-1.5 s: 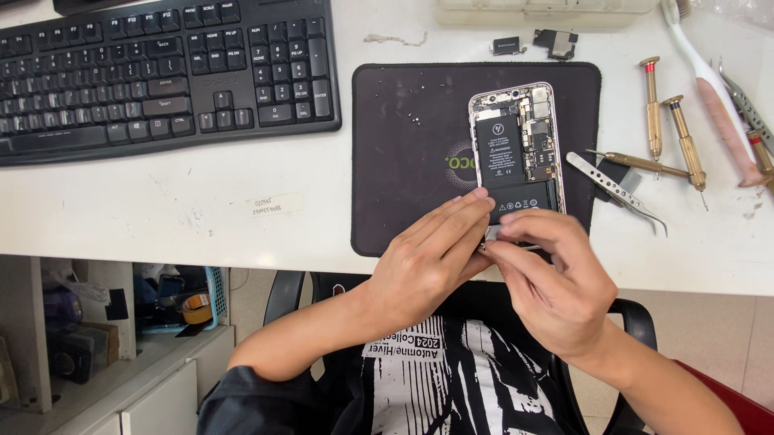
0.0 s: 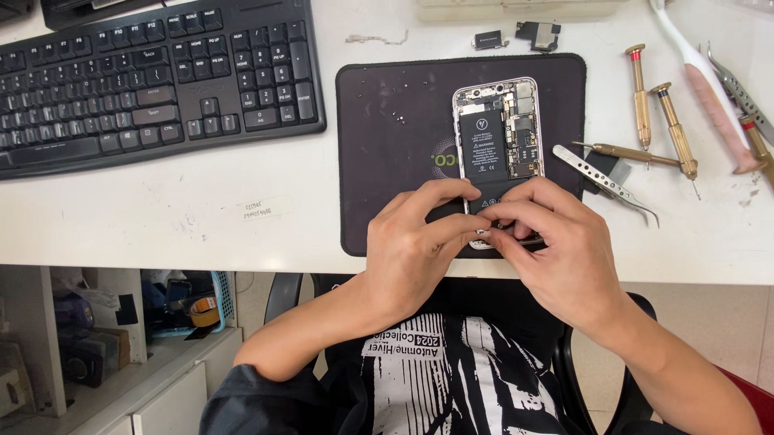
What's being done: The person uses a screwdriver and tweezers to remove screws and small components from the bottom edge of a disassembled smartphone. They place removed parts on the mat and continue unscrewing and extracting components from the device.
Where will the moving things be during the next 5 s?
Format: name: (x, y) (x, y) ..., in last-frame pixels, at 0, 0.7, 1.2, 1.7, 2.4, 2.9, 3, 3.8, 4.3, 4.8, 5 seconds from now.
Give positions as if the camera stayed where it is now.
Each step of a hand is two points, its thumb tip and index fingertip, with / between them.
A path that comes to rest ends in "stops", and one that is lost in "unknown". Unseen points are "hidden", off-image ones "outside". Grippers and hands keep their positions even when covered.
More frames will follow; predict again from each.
opened smartphone with exposed battery: (501, 163) (505, 157) (507, 153) (508, 153) (507, 152) (508, 152) (509, 152) (508, 153) (508, 149) (506, 145) (504, 143)
tiny silver metal bracket: hidden hidden hidden hidden hidden hidden hidden (490, 235) (494, 257) (537, 230) (552, 232)
left hand: (480, 232)/(482, 218) (486, 249)/(479, 200) (488, 243)/(482, 191) (488, 243)/(482, 191) (487, 243)/(481, 191) (486, 244)/(482, 192) (486, 244)/(483, 192) (483, 246)/(483, 192) (482, 239)/(480, 190) stops
right hand: (490, 235)/(489, 210) (498, 228)/(494, 217) (500, 224)/(494, 215) (499, 222)/(493, 213) (498, 228)/(493, 217) (498, 232)/(493, 220) (498, 233)/(493, 221) (503, 237)/(495, 225) (495, 251)/(494, 242) (536, 231)/(544, 222) (551, 232)/(555, 219)

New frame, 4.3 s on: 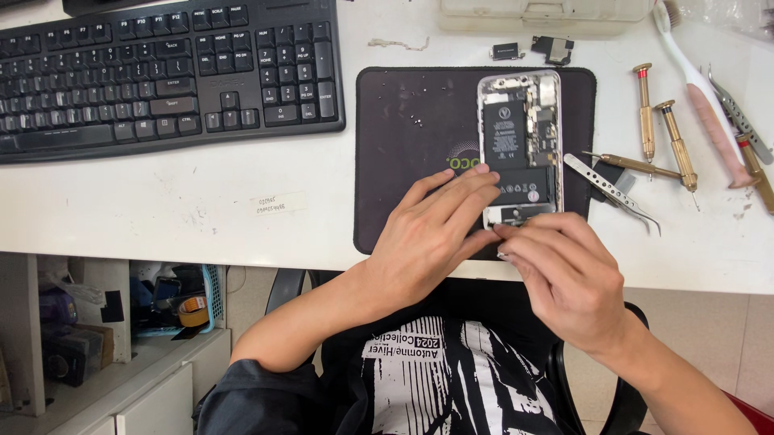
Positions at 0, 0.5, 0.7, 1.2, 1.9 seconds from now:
tiny silver metal bracket: (503, 255) (545, 230) (559, 231) (581, 238) (576, 221)
left hand: (492, 237)/(494, 188) (491, 238)/(492, 191) (491, 236)/(494, 189) (486, 243)/(482, 204) (485, 247)/(478, 193)
right hand: (504, 249)/(505, 240) (544, 231)/(552, 221) (558, 232)/(563, 219) (578, 236)/(580, 217) (607, 229)/(609, 205)

